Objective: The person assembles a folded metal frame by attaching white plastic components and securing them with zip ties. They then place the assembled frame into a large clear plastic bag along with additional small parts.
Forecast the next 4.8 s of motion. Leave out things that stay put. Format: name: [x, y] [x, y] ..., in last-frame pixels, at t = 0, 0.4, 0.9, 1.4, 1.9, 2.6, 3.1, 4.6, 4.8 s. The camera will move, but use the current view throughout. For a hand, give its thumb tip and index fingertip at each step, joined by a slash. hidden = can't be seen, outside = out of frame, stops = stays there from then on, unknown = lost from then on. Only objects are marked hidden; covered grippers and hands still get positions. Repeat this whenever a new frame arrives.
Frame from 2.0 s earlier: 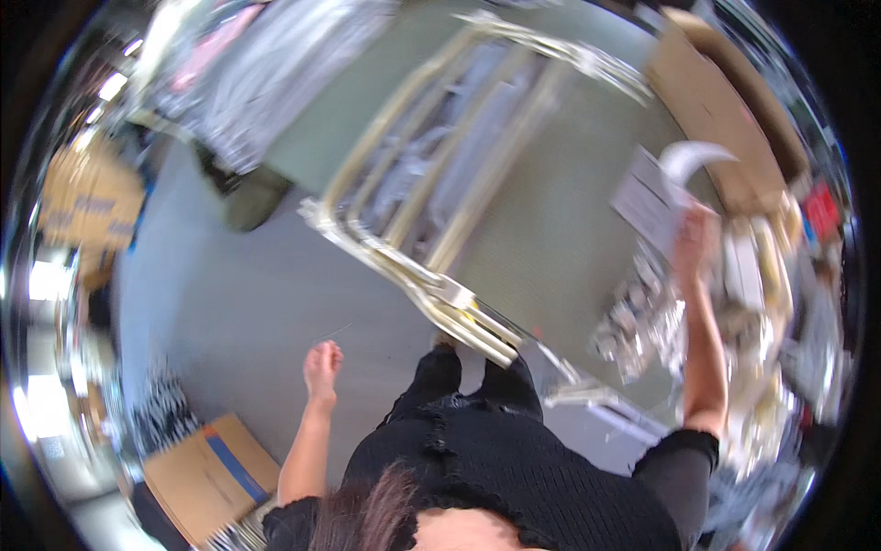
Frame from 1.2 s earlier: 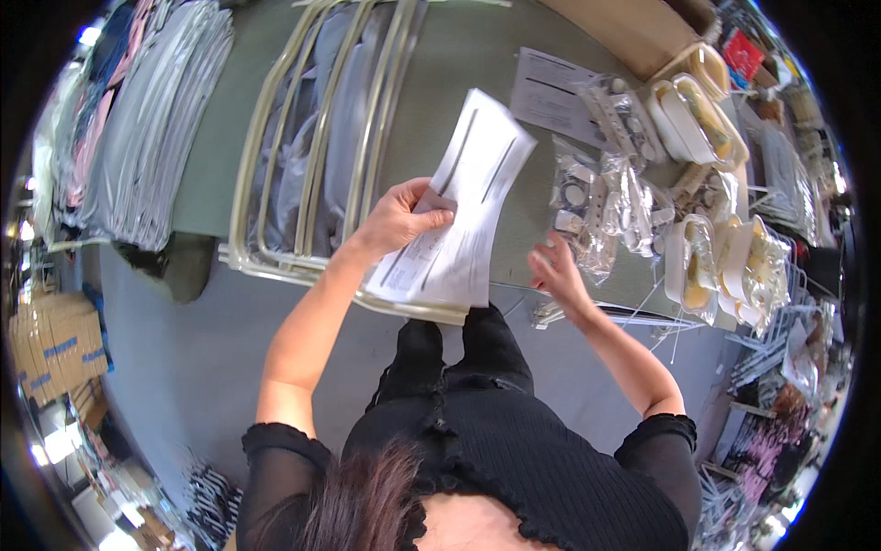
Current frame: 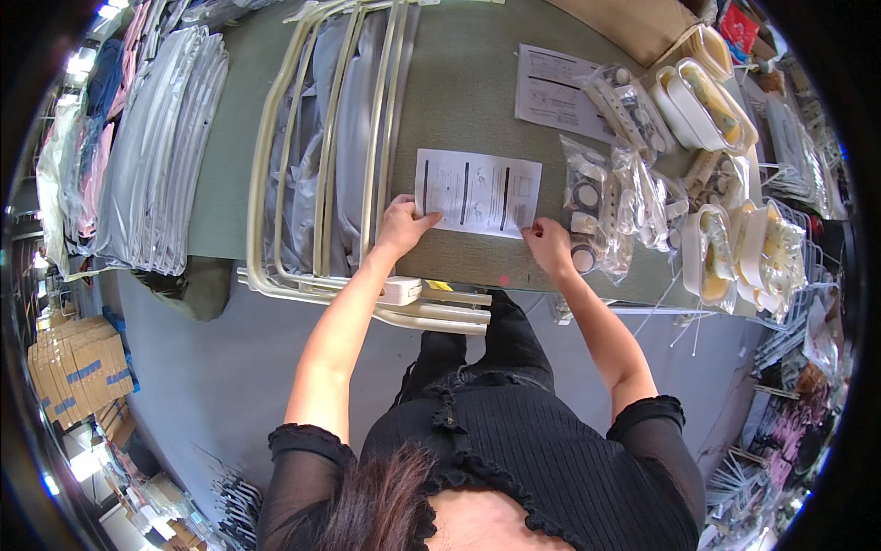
white printed instruction sheet: [478, 193] [470, 199] [470, 197] [465, 192] [461, 194] [463, 187] [465, 185] [298, 197] [317, 198]
left hand: [439, 217]/[427, 213] [433, 228]/[413, 193] [435, 222]/[434, 201] [454, 228]/[429, 197] [451, 228]/[429, 195] [463, 226]/[446, 191] [460, 223]/[446, 186] [328, 193]/[327, 168] [346, 202]/[337, 167]
right hand: [525, 233]/[532, 234] [523, 227]/[533, 229] [522, 220]/[536, 226] [521, 206]/[534, 212] [517, 201]/[530, 216] [518, 198]/[530, 215] [519, 195]/[530, 210] [313, 269]/[313, 243] [300, 277]/[295, 259]

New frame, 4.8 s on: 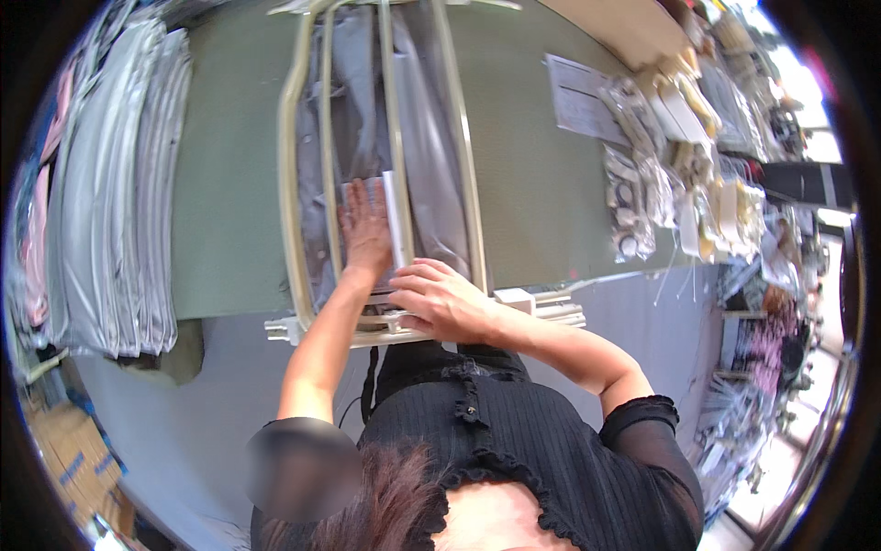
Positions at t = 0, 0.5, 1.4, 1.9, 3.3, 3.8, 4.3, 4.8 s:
white printed instruction sheet: [374, 220] [364, 231] [302, 244] stops
folded cream metal frame with grey fabric: [385, 163] [395, 181] [379, 152] [325, 167] [350, 118] stops
large open cardboard box: [626, 28] [626, 28] [626, 28] [626, 28] outside outside outside outside
clear bag of plastic parts with yellow card: hidden hidden hidden hidden [629, 3] outside outside outside
left hand: [386, 221]/[373, 182] [377, 238]/[381, 211] [358, 315]/[372, 298] [285, 335]/[294, 321] [604, 44]/[611, 29] [614, 53]/[618, 42] [621, 50]/[625, 39] [622, 41]/[623, 35]
right hand: [406, 319]/[396, 298] outside [522, 291]/[526, 270] [518, 330]/[513, 312] [657, 78]/[663, 83] [586, 18]/outside outside outside

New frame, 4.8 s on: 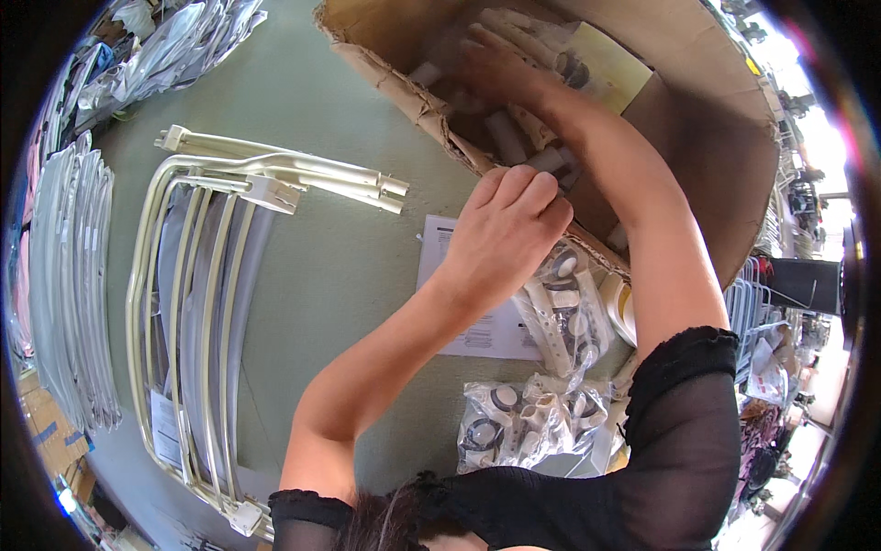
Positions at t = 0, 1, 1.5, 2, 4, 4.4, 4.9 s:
large open cardboard box: [557, 110] [581, 91] [552, 103] stops
white foam sleeve: hidden hidden [531, 121] [553, 306] [553, 306] [500, 358] [403, 506]
white foam sleeve: hidden hidden hidden hidden hidden [579, 284] [388, 460]
white foam sleeve: hidden hidden hidden hidden hidden [536, 300] [431, 316]
white foam sleeve: hidden hidden hidden hidden hidden [567, 306] [459, 279]
left hand: [549, 229]/[553, 217] [588, 221]/[583, 179] [572, 148]/[527, 102] [573, 238]/[583, 127] [604, 171]/[610, 166] [486, 364]/[482, 343] [390, 490]/[390, 468]
right hand: [480, 83]/[450, 64] [533, 178]/[527, 164] [590, 191]/[545, 140] [521, 189]/[511, 145] [498, 15]/[494, 19] [555, 332]/[568, 290] [402, 480]/[391, 460]

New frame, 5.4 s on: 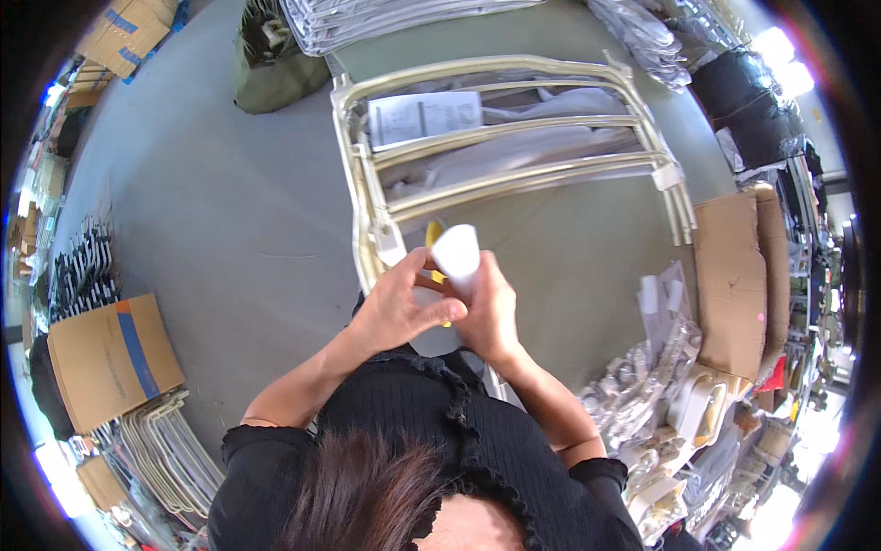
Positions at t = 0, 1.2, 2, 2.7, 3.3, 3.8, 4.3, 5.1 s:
folded cream metal frame with grey fabric: [507, 138] [516, 166] [510, 170] [498, 164] [501, 143] stops
white foam sleeve: [394, 253] [375, 253] [347, 243] [333, 239] [357, 201] [364, 181] stops
white foam sleeve: [456, 253] [384, 232] [366, 221] hidden hidden hidden hidden hidden
left hand: [465, 308]/[449, 264] [388, 235]/[394, 230] [364, 234]/[365, 231] [348, 220]/[351, 218] [346, 201]/[354, 211] [363, 194]/[351, 197] [337, 187]/[322, 195] [595, 325]/[600, 316]
right hand: [449, 283]/[461, 260] [399, 218]/[396, 195] [397, 228]/[395, 210] [376, 223]/[376, 222] [362, 206]/[377, 206] [373, 195]/[388, 205] [568, 294]/[572, 292] [599, 468]/[594, 467]

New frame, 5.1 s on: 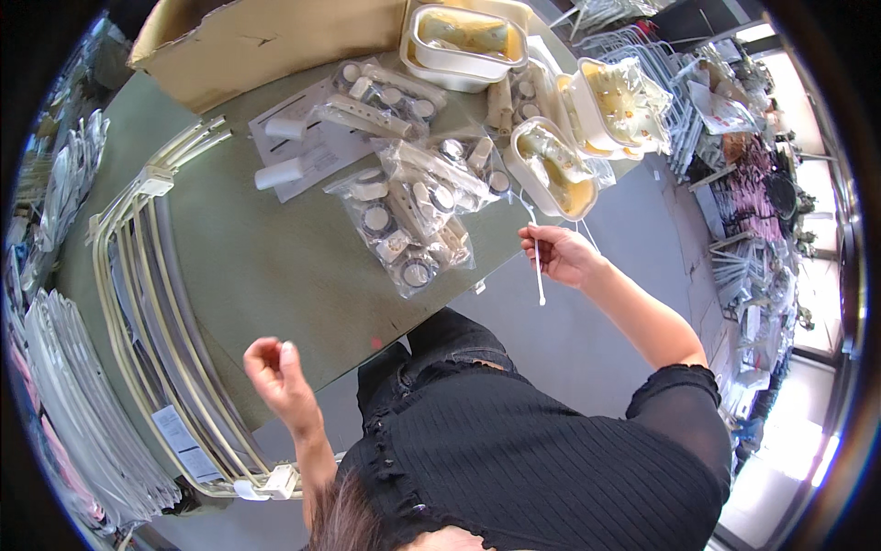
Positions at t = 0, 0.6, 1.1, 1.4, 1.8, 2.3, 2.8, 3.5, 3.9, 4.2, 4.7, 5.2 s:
folded cream metal frame with grey fabric: [165, 344] [165, 344] [165, 344] [165, 344] [165, 344] [165, 344] [165, 344] [212, 359] [209, 355] [208, 368] [192, 357] [212, 369]
white zip tie: [535, 255] [221, 420] [261, 535] [272, 543] [272, 527] [243, 466] [234, 425] [225, 415] [206, 407] [203, 403] [312, 446] [326, 448]
left hand: [285, 348]/[276, 341] [209, 443]/[209, 430] outside/[277, 548] outside/[287, 547] [275, 533]/[274, 527] [273, 505]/[272, 495] [278, 471]/[283, 458] [277, 444]/[276, 436] [275, 444]/[275, 433] [280, 451]/[279, 445] [271, 457]/[278, 452] [267, 454]/[269, 443]
right hand: [524, 229]/[521, 237] [311, 395]/[316, 393] [232, 508]/[228, 506] [244, 533]/[244, 529] [267, 532]/[279, 533] [247, 481]/[248, 478] [246, 455]/[244, 452] [252, 434]/[267, 444] [237, 427]/[258, 443] [215, 415]/[219, 419] [271, 422]/[274, 424] [282, 437]/[288, 438]

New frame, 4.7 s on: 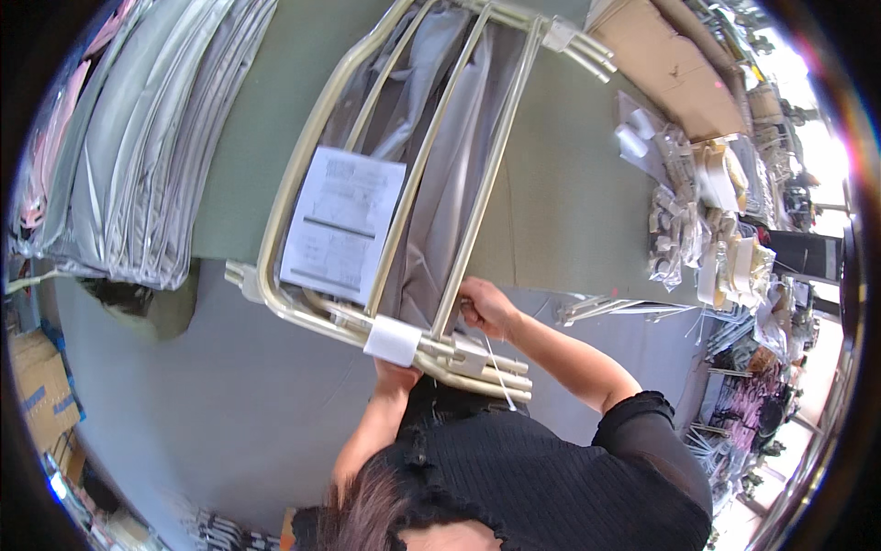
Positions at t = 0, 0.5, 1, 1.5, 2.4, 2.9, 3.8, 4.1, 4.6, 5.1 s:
folded cream metal frame with grey fabric: [420, 158] [401, 202] [398, 207] [419, 204] [414, 205] [438, 208] [502, 210] [448, 199] [464, 199] [424, 206]
white zip tie: [486, 340] [513, 349] hidden hidden hidden hidden [478, 335] [499, 358] [517, 371] [537, 370]
left hand: [377, 327]/[400, 326] [370, 320]/[386, 310] [360, 318]/[381, 315] [356, 318]/[382, 312] [374, 330]/[378, 319] [338, 319]/[324, 305] [398, 302]/[415, 257] [412, 300]/[423, 252] [425, 310]/[434, 254] [318, 345]/[324, 343]
right hand: [454, 287]/[451, 293] [452, 311]/[450, 317] [444, 321]/[443, 321] [457, 310]/[454, 309] [447, 304]/[451, 307] [460, 314]/[449, 318] [477, 359]/[449, 353] [455, 339]/[450, 332] [464, 354]/[443, 352] [452, 322]/[456, 327]

